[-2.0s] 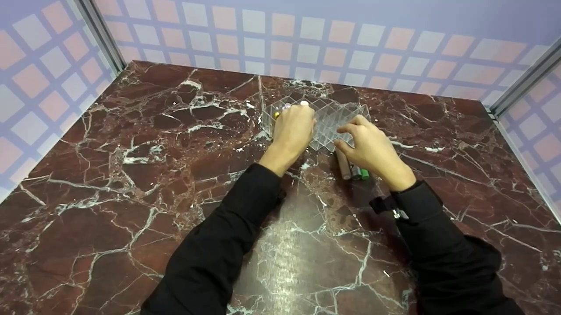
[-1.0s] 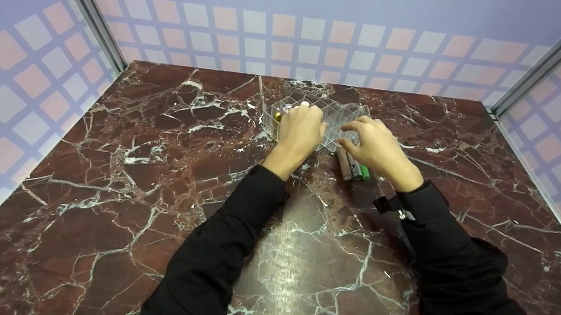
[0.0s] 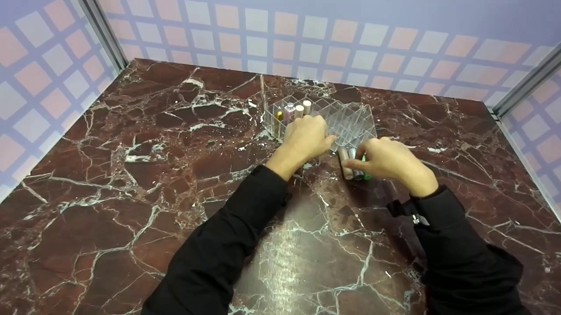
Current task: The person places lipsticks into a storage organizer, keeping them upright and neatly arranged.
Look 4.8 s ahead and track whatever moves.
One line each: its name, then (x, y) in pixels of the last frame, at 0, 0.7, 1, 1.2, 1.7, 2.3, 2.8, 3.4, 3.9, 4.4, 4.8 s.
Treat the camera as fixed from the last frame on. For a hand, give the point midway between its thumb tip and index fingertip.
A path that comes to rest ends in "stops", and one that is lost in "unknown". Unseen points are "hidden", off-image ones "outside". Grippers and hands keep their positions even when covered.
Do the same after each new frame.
beige lipstick tube: (345, 163) (342, 161) (342, 162) (339, 163) (336, 161) (337, 150) (336, 148) (336, 147) (336, 147) (336, 142) (336, 133)
left hand: (325, 138) (322, 143) (321, 144) (319, 144) (320, 141) (325, 134) (324, 131) (323, 129) (323, 130) (323, 124) (329, 120)
right hand: (349, 165) (340, 177) (343, 180) (344, 181) (344, 174) (339, 164) (337, 163) (338, 163) (336, 164) (335, 159) (335, 153)

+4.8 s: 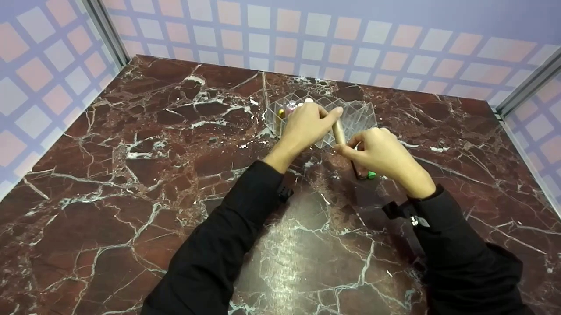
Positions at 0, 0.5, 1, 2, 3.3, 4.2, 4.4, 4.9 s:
beige lipstick tube: (338, 131) (337, 127) (338, 126) (339, 121) (339, 104) (335, 94) stops
left hand: (331, 118) (333, 112) (333, 107) (336, 102) (338, 85) (336, 89) (335, 90) (331, 92)
right hand: (337, 151) (334, 147) (337, 142) (334, 138) (350, 129) stops

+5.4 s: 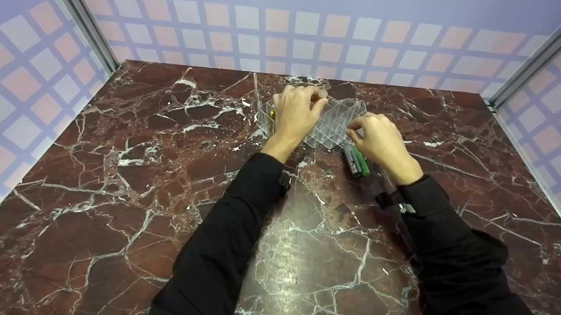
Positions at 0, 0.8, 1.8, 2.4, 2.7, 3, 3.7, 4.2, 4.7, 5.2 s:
beige lipstick tube: (322, 95) (319, 104) (318, 107) stops
silver lipstick tube: (352, 161) (352, 161) (352, 161) (352, 161) (352, 161) (352, 161) (347, 158) (344, 156) stops
left hand: (320, 95) (316, 103) (312, 107) (315, 99) (319, 96) (325, 115) (330, 137) (329, 146) (329, 144) (334, 143)
right hand: (346, 129) (347, 128) (347, 129) (347, 126) (350, 127) (347, 153) (351, 173) (349, 173) (346, 171) (347, 167)

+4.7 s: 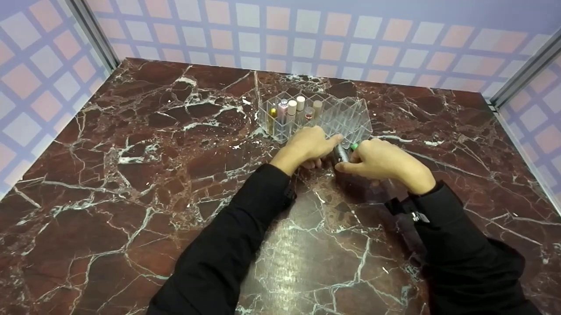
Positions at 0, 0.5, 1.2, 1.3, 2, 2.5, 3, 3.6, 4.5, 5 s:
silver lipstick tube: (342, 153) (342, 153) (342, 150) (341, 149) (344, 139) (343, 132) (341, 119) (343, 104) (338, 89) (341, 89)
left hand: (330, 143) (335, 142) (337, 143) (337, 142) (342, 130) (339, 122) (336, 109) (338, 88) stops
right hand: (347, 170) (347, 166) (343, 165) (342, 165) (343, 156) (341, 150) (339, 136) (340, 120) (344, 114) (346, 113)

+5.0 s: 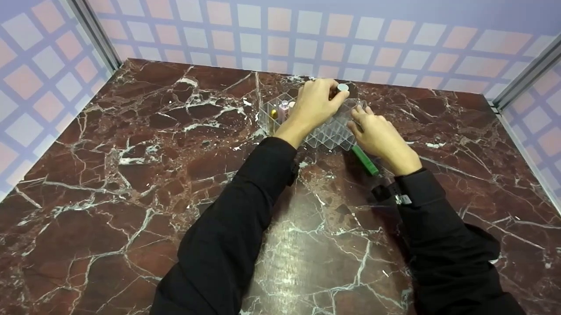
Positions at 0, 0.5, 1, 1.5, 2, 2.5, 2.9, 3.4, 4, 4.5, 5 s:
silver lipstick tube: (342, 91) (342, 96) (342, 99) (340, 101) (339, 106) (339, 107) (339, 107) (338, 111) stops
left hand: (340, 92) (341, 99) (340, 102) (338, 102) (336, 107) (335, 108) (336, 109) (335, 108) (334, 109) (329, 115) (338, 125)

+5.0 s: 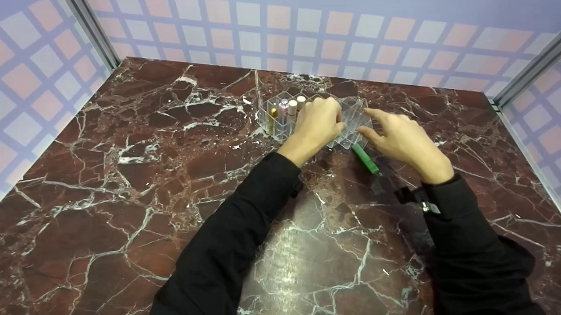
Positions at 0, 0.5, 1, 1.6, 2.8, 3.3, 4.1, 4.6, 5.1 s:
green lipstick tube: (365, 158) (365, 158) (361, 157) (359, 156) (355, 154) (355, 151) (354, 147) (354, 145) (355, 139)
left hand: (338, 123) (335, 130) (336, 134) (340, 143) (352, 146) (354, 143) (352, 141) (351, 138) (351, 127)
right hand: (357, 116) (367, 150) (366, 173) (365, 173) (359, 167) (358, 166) (359, 162) (357, 162) (355, 158)

